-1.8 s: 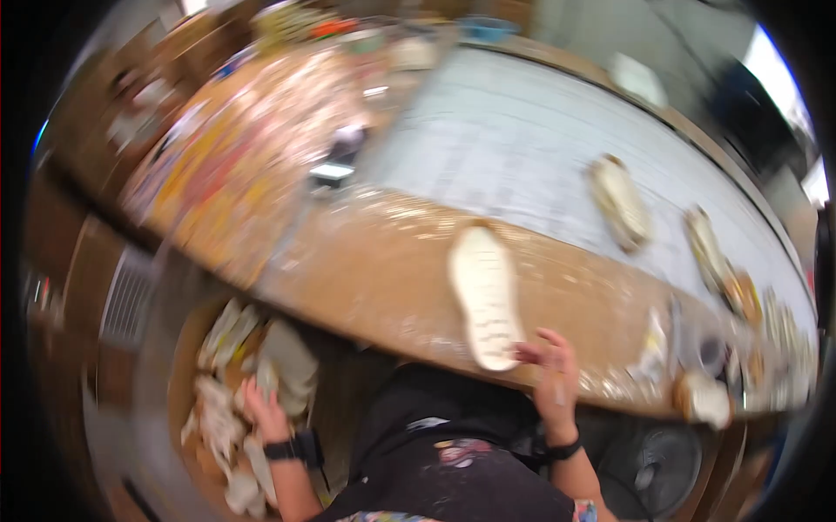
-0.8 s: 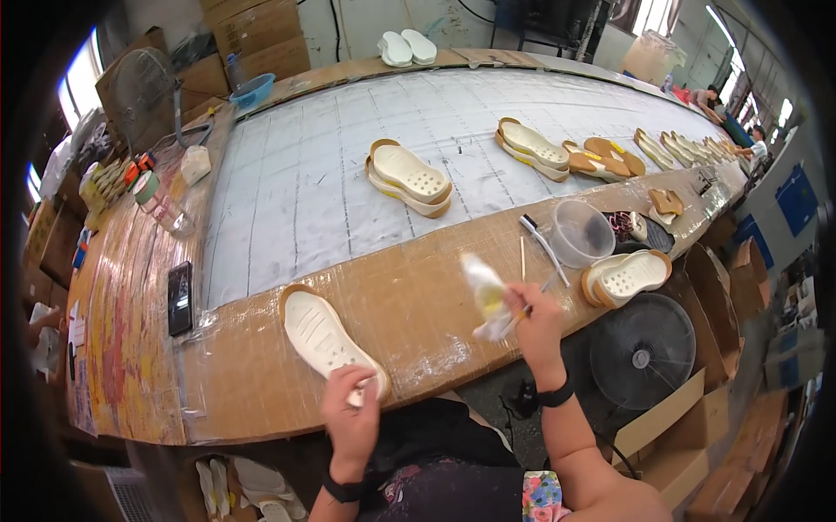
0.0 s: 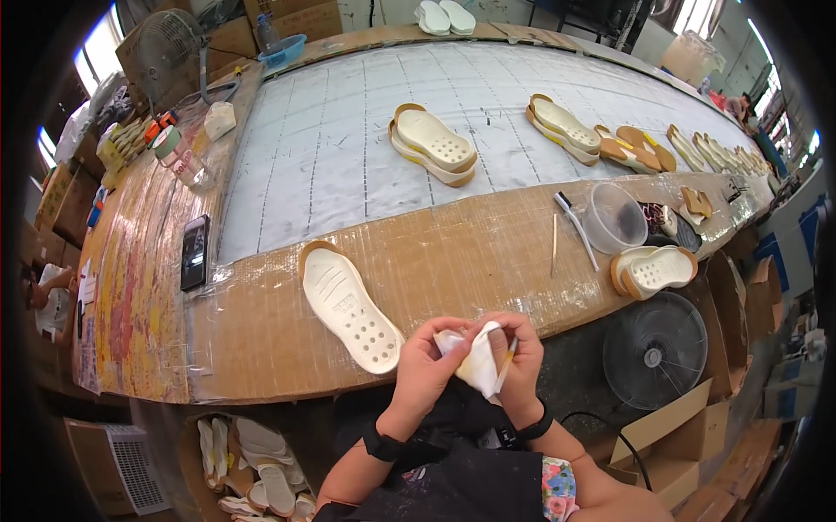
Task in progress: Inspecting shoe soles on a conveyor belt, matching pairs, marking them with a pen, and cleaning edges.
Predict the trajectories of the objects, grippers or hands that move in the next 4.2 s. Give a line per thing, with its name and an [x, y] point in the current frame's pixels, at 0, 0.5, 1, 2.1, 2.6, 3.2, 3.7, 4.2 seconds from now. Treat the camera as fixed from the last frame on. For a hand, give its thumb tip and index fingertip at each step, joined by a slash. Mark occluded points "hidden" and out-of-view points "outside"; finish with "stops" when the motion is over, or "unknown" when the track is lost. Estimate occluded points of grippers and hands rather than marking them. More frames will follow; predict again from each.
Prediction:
white shoe sole with tan rim: [350, 307] [350, 307] [350, 307] [350, 307] [350, 307] [350, 307] [396, 299] [355, 330]
silver pen with yellow band: [507, 361] [524, 361] [533, 356] [559, 339] [560, 341] [654, 299] hidden hidden
stained white cloth: [477, 358] [486, 379] [505, 363] [520, 345] [537, 353] [639, 298] [633, 212] [644, 222]
left hand: [464, 337]/[456, 314] [474, 349]/[474, 339] [495, 350]/[496, 334] [497, 332]/[488, 322] [520, 345]/[522, 327] [461, 337]/[455, 317] [418, 337]/[439, 308] [369, 334]/[382, 305]
right hand: [492, 331]/[496, 322] [491, 342]/[491, 330] [501, 344]/[506, 331] [524, 338]/[532, 325] [533, 339]/[536, 323] [647, 269]/[641, 271] [636, 217]/[634, 216] [651, 215]/[645, 207]

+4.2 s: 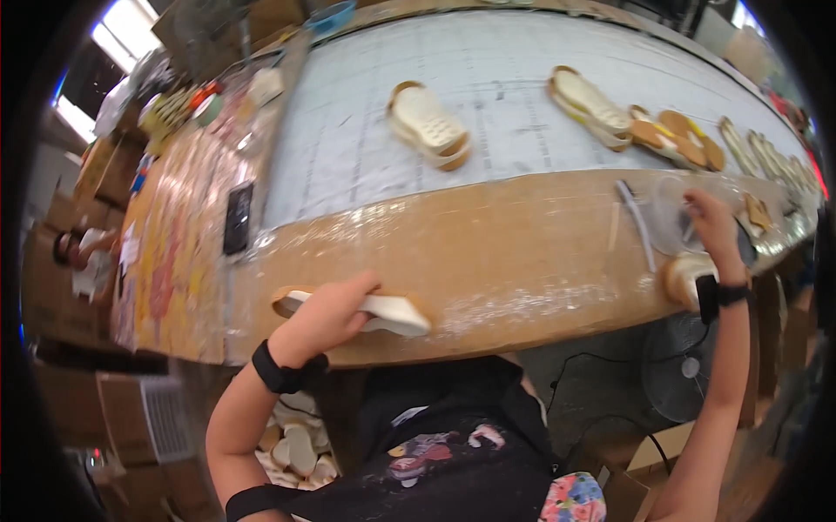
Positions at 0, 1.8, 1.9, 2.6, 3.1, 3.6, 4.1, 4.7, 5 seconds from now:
white shoe sole with tan rim: [359, 311] [462, 499] [461, 500] [471, 501] stops
stained white cloth: [687, 222] [473, 470] [476, 472] [479, 470] [489, 472] [483, 476] [488, 479] [489, 479] [493, 469]
left hand: [368, 318]/[382, 289] [431, 488]/[447, 466] [431, 489]/[448, 467] [442, 490]/[456, 469] [449, 488]/[460, 463] stops
right hand: [696, 216]/[690, 205] [492, 486]/[479, 479] [492, 488]/[480, 482] [493, 484]/[486, 477] [487, 486]/[499, 470] [499, 486]/[486, 480] [497, 483]/[489, 477] [500, 484]/[495, 480] [507, 474]/[499, 469]

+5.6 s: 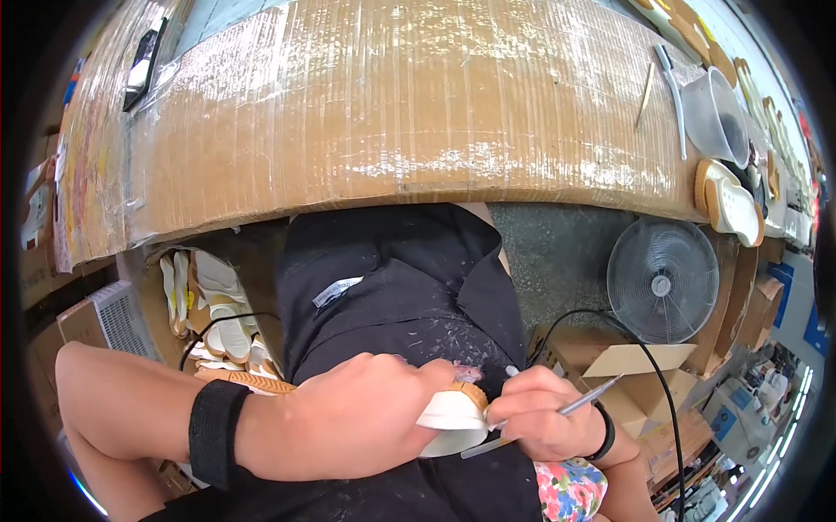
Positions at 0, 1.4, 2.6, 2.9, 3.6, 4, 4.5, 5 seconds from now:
white shoe sole with tan rim: [438, 414] [407, 405] [433, 411] [435, 414] [430, 409] [432, 410] [422, 410] [367, 394]
silver pen with yellow band: [546, 418] [555, 392] [534, 386] [548, 354] [542, 403] [548, 397] [561, 375] [521, 359]
stained white cloth: [496, 420] [504, 410] [505, 404] [516, 365] [491, 418] [495, 416] [530, 392] [499, 381]
left hand: [425, 426]/[433, 392] [408, 423]/[433, 386] [428, 426]/[424, 392] [425, 428]/[428, 387] [422, 424]/[430, 367] [423, 424]/[438, 350] [430, 424]/[435, 331] [379, 419]/[374, 373]
right hand: [504, 423]/[503, 424] [501, 422]/[526, 412] [479, 411]/[492, 395] [490, 377]/[513, 360] [503, 411]/[499, 412] [509, 411]/[504, 412] [517, 410]/[532, 389] [481, 398]/[483, 375]

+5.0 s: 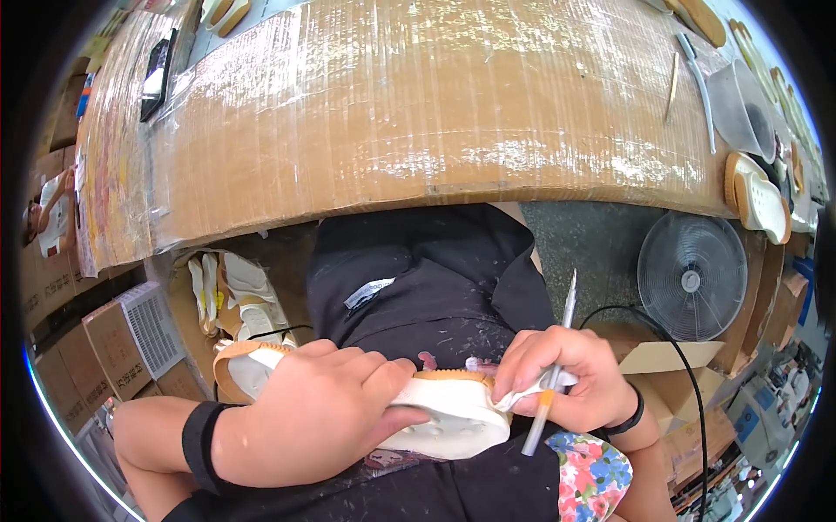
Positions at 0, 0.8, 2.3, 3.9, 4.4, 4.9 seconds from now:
white shoe sole with tan rim: [398, 398] [367, 396] [384, 391] [393, 391] [402, 395] [388, 386]
silver pen with yellow band: [554, 365] [516, 346] [578, 337] [553, 343] [594, 317] [554, 374]
stained white cloth: [530, 388] [505, 383] [541, 366] [518, 382] [547, 338] [518, 402]
left hand: [409, 422]/[406, 377] [429, 434]/[430, 390] [440, 430]/[449, 376] [439, 425]/[437, 377] [418, 429]/[426, 378] [405, 406]/[395, 364]
right hand: [512, 405]/[515, 382] [488, 403]/[478, 385] [530, 379]/[523, 358] [518, 389]/[514, 371] [546, 340]/[550, 324] [517, 410]/[521, 391]

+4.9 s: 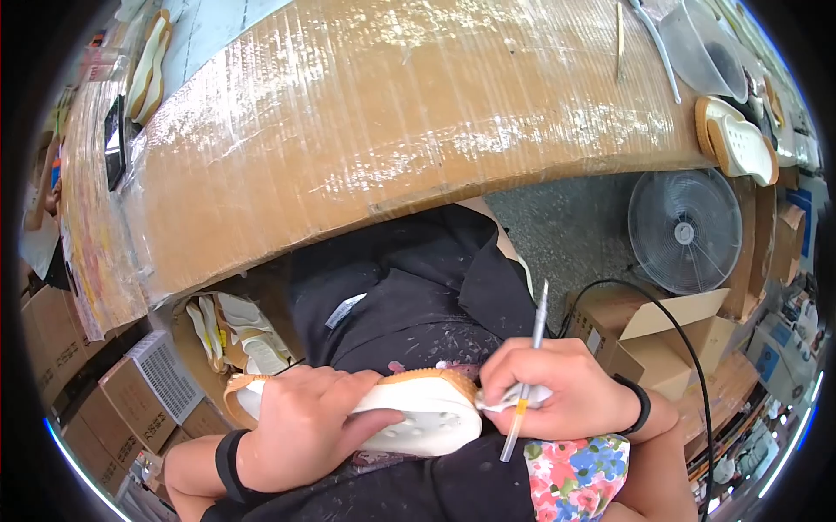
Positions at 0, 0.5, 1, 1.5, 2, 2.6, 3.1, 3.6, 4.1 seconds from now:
white shoe sole with tan rim: [372, 405] [304, 361] [266, 283] [395, 223] hidden hidden hidden hidden hidden
silver pen with yellow band: [528, 373] [667, 122] [423, 288] hidden hidden [788, 107] [317, 103] [287, 107] hidden
stained white cloth: [511, 397] [600, 102] [555, 107] stops
pair of white and tan soles: [148, 68] [148, 68] [148, 68] [148, 68] [148, 68] [148, 68] [146, 81] [143, 104] [239, 147]
left hand: [392, 421]/[374, 384] [326, 371]/[293, 323] [302, 286]/[284, 239] [234, 223]/[219, 202] [229, 178]/[228, 157] [214, 151]/[208, 135] [160, 128]/[142, 103] [207, 196]/[175, 137] [230, 240]/[195, 183]
right hand: [496, 413]/[495, 395] [652, 86]/[668, 69] [375, 338]/[353, 221] [395, 264]/[414, 238] [822, 281]/[821, 246] unknown

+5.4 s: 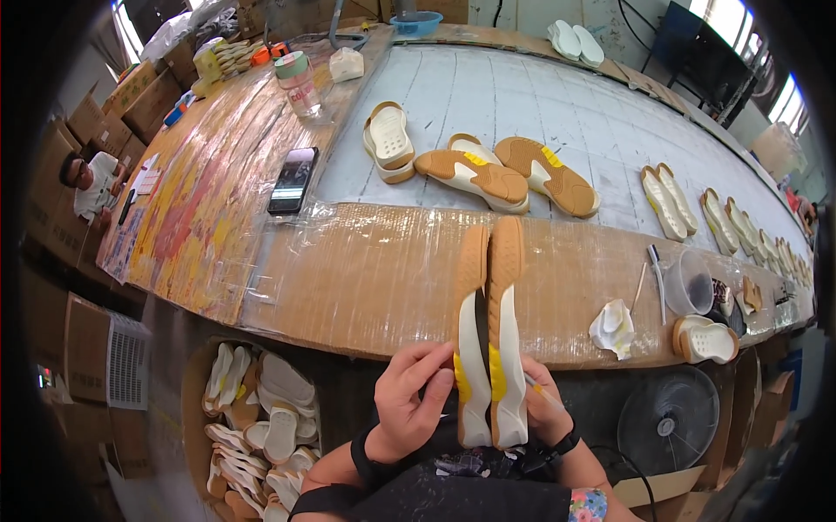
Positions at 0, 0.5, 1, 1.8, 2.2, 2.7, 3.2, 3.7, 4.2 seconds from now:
silver pen with yellow band: [546, 395] [542, 349] [531, 371] [554, 307] [547, 303] [551, 303] [571, 337] [564, 357] [575, 356]
pair of white and tan soles: [490, 334] [486, 316] [488, 314] [470, 256] stops
pair of white and tan soles: [389, 141] [389, 141] [389, 141] [389, 141] [362, 133] [497, 218] [514, 275] [512, 280] [512, 287]
left hand: [448, 370]/[448, 340] [451, 333]/[422, 300] [464, 347]/[457, 308] [372, 207]/[355, 196] [356, 138]/[364, 143] [460, 298]/[440, 249] [493, 303]/[491, 272] [496, 320]/[486, 285] [509, 319]/[486, 278]
right hand: [509, 376]/[491, 354] [517, 343]/[503, 305] [480, 389]/[545, 303] [521, 287]/[516, 275] [517, 273]/[507, 267] [520, 265]/[507, 240] [538, 319]/[522, 285] [535, 328]/[523, 295] [541, 328]/[527, 298]

